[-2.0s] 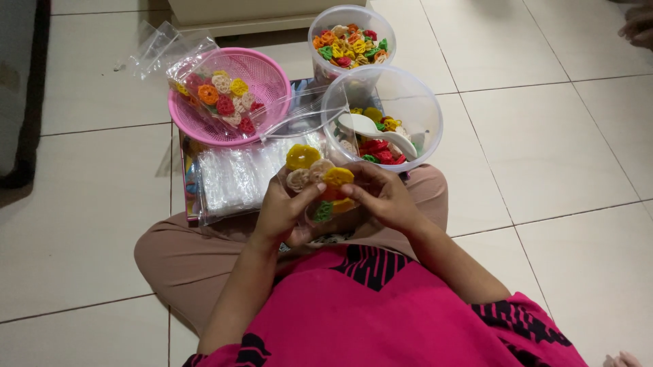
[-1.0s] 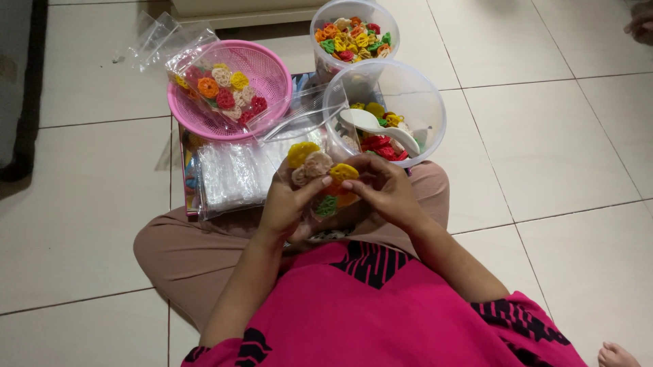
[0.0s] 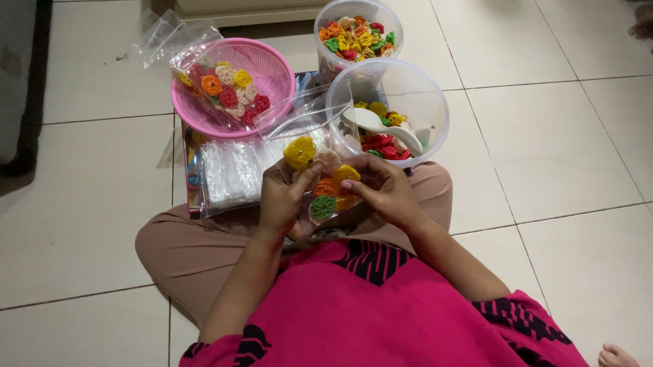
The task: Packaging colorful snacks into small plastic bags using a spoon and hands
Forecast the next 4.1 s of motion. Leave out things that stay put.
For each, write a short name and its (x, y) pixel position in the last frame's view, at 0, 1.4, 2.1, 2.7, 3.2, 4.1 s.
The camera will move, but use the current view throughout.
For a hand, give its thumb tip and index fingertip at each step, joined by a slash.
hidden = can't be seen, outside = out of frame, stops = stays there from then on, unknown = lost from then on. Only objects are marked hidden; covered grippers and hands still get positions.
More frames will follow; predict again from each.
clear zip bag of colorful crackers: (317, 162) (323, 140) (317, 166) (333, 198) (297, 175) (304, 182)
white plastic spoon: (380, 125) (380, 125) (380, 125) (380, 125) (381, 115) (403, 103)
left hand: (326, 166)/(319, 159) (335, 195)/(311, 153) (301, 165)/(300, 149) (324, 196)/(332, 177) (290, 179)/(299, 157) (297, 187)/(304, 168)
right hand: (342, 185)/(344, 168) (349, 186)/(358, 152) (348, 200)/(352, 160) (364, 168)/(363, 158) (407, 125)/(402, 118) (444, 118)/(439, 104)

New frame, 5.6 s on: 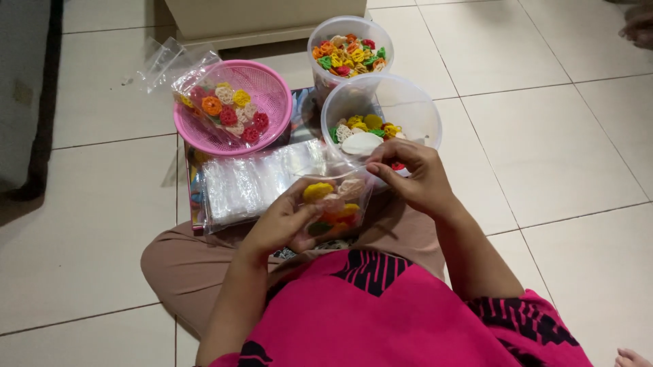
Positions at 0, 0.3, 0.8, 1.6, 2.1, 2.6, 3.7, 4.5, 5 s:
clear zip bag of colorful crackers: (334, 200) (334, 186) (331, 194) (329, 208) (337, 207) (334, 210) (338, 213) (345, 207) (345, 211)
left hand: (323, 199)/(330, 174) (309, 185)/(317, 168) (307, 192)/(317, 189) (323, 206)/(331, 196) (320, 202)/(322, 194) (329, 205)/(331, 202) (328, 205)/(331, 202) (336, 205)/(336, 203) (333, 210)/(334, 211)
right hand: (365, 166)/(368, 163) (370, 169)/(374, 171) (359, 180)/(360, 177) (350, 204)/(352, 194) (354, 193)/(358, 192) (343, 206)/(347, 196) (342, 201)/(346, 198) (351, 201)/(356, 201) (349, 205)/(354, 198)

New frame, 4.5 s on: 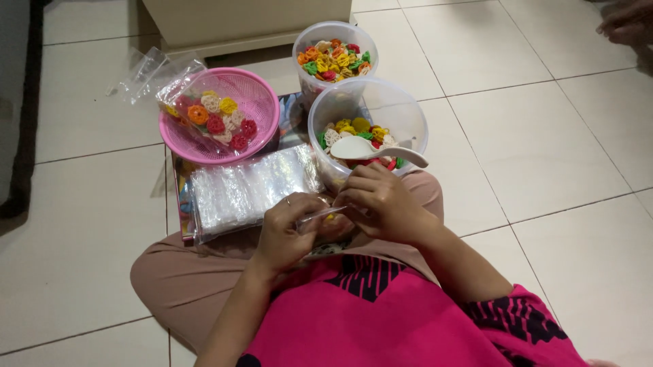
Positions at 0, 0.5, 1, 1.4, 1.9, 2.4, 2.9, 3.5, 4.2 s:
clear zip bag of colorful crackers: (329, 217) (329, 221) (317, 227) (245, 163) (215, 113) (217, 107) stops
small clear zip bag: hidden hidden hidden hidden hidden (286, 177) (276, 190) (298, 195) (322, 211)
left hand: (324, 212)/(324, 211) (322, 217)/(323, 218) (310, 221)/(312, 219) (206, 152)/(219, 144) (188, 106)/(158, 104) (304, 200)/(302, 177) (203, 169)/(211, 149) (204, 182)/(179, 166) (348, 251)/(342, 185)
right hand: (339, 208)/(344, 207) (337, 212)/(342, 205) (351, 213)/(351, 209) (360, 195)/(365, 156) (368, 194)/(367, 177) (363, 200)/(359, 191) (348, 206)/(342, 192) (343, 196)/(337, 192) (337, 212)/(337, 209)

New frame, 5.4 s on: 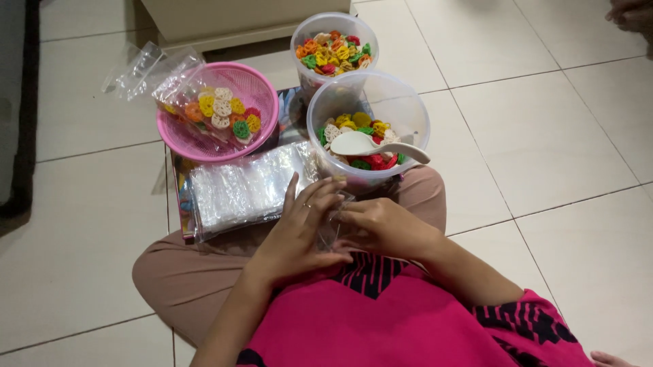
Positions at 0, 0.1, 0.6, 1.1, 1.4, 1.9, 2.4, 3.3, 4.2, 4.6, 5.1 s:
small clear zip bag: (326, 226) (326, 230) (334, 231) (340, 237) (334, 238) (327, 226) (308, 219) (315, 219) (312, 218) (307, 196) (306, 190)
white plastic spoon: (374, 147) (374, 147) (374, 147) (374, 147) (374, 147) (374, 147) (380, 127) (388, 131) (358, 136) (372, 129) (357, 139)
red round cracker: hidden hidden hidden hidden hidden hidden hidden hidden (327, 142) (337, 129) (309, 168)
left hand: (351, 264)/(345, 199) (350, 282)/(347, 198) (338, 263)/(348, 206) (342, 269)/(358, 217) (344, 291)/(359, 212) (343, 276)/(349, 207) (321, 259)/(313, 190) (325, 264)/(323, 196) (321, 258)/(319, 192) (328, 228)/(301, 170) (339, 211)/(298, 156)
right hand: (337, 238)/(332, 221) (337, 243)/(334, 224) (343, 254)/(342, 249) (351, 269)/(352, 267) (334, 261)/(341, 260) (342, 251)/(329, 245) (410, 123)/(402, 124) (407, 122)/(407, 123) (379, 135)/(378, 129) (404, 132)/(402, 127) (398, 137)/(393, 146)

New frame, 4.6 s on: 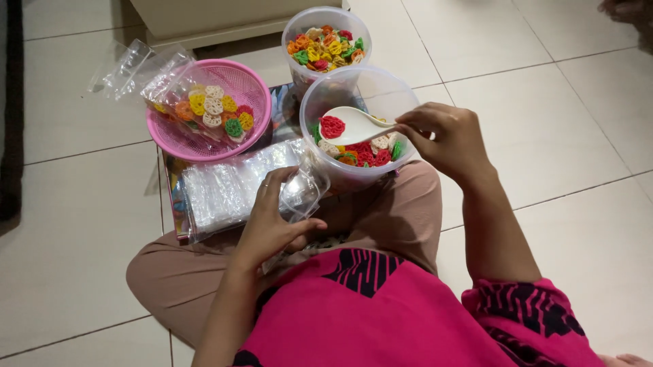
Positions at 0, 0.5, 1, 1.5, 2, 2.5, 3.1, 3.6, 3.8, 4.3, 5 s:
white plastic spoon: (367, 126) (352, 137) (378, 141) (380, 140) (365, 146) (368, 131) (369, 132) (336, 149) (344, 149) (357, 133) (367, 136)
red round cracker: (332, 126) (304, 168) hidden hidden hidden hidden hidden hidden hidden hidden hidden
orange round cracker: (347, 159) (347, 159) (347, 159) (347, 159) (339, 159) (330, 146) hidden hidden hidden hidden hidden
left hand: (325, 228)/(296, 169) (335, 210)/(292, 155) (319, 219)/(281, 164) (321, 220)/(285, 164) (325, 219)/(289, 164) (330, 213)/(293, 161) (320, 215)/(283, 164) (323, 217)/(287, 165) (322, 220)/(284, 168) (333, 213)/(293, 161) (324, 210)/(284, 161)
right hand: (400, 128)/(398, 123) (394, 135)/(389, 144) (399, 134)/(398, 131) (404, 131)/(405, 129) (385, 139)/(385, 138) (403, 123)/(405, 122) (394, 126)/(392, 126) (349, 145)/(348, 147) (360, 139)/(363, 139) (394, 132)/(395, 131) (385, 123)/(387, 133)

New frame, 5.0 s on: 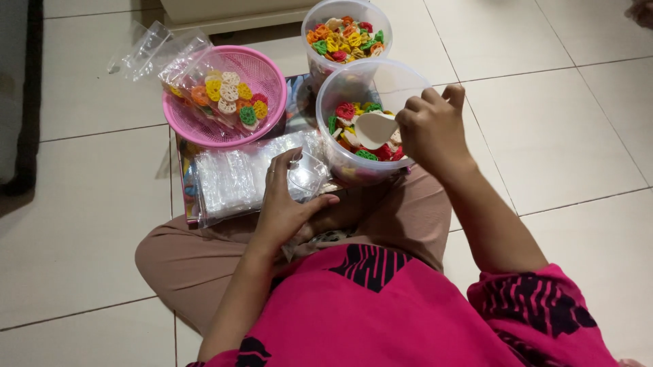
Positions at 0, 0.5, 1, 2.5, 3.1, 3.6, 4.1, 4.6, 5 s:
white plastic spoon: (384, 128) (389, 128) (379, 122) (395, 103) (392, 104) (386, 118) (379, 121) (371, 115) (382, 110)
yellow round cracker: hidden hidden hidden (369, 126) (369, 126) (369, 126) (348, 121) (339, 122) (347, 111)
right hand: (402, 116)/(404, 126) (408, 119)/(408, 119) (407, 115)/(409, 109) (418, 95)/(417, 100) (419, 97)/(410, 100) (405, 111)/(404, 116) (406, 113)/(404, 113) (394, 113)/(394, 109) (414, 109)/(415, 105)

